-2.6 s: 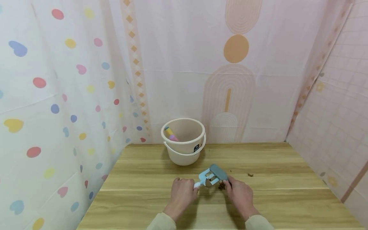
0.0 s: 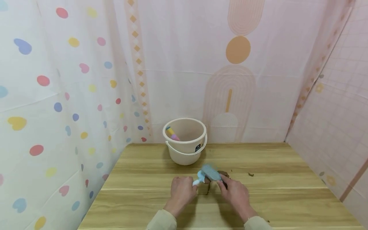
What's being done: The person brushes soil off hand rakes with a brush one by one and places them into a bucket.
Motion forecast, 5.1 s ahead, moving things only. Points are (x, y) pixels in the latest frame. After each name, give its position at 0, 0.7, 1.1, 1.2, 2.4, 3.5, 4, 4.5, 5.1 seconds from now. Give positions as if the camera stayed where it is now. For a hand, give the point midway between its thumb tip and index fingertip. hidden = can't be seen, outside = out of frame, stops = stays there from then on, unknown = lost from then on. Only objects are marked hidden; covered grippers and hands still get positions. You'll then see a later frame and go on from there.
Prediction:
light blue hand rake: (201, 178) (202, 178) (201, 177) (199, 177) (201, 178) (207, 178) (209, 180) stops
gray-blue cleaning brush: (214, 175) (217, 174) (218, 172) (213, 176) (218, 170) (221, 171) (225, 171) (220, 178) (221, 180)
left hand: (185, 185) (186, 185) (184, 185) (184, 185) (185, 186) (191, 186) (192, 191) (193, 190) (194, 188)
right hand: (210, 177) (213, 176) (212, 175) (210, 177) (214, 173) (215, 175) (220, 176) (216, 182) (216, 184)

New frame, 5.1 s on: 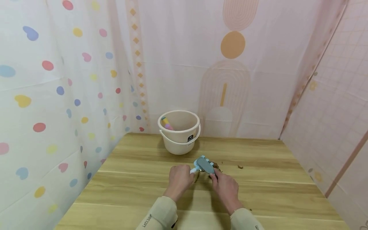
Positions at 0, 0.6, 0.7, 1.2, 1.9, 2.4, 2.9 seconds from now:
gray-blue cleaning brush: (208, 168) (209, 167) (210, 167) (218, 166) (210, 165) (208, 162) (208, 166)
right hand: (203, 171) (205, 171) (205, 171) (211, 171) (205, 169) stops

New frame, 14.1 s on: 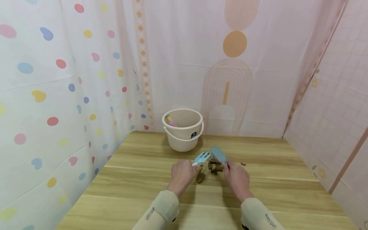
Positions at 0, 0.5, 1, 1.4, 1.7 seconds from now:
left hand: (185, 168) (188, 170) (191, 163) (191, 166) (187, 166)

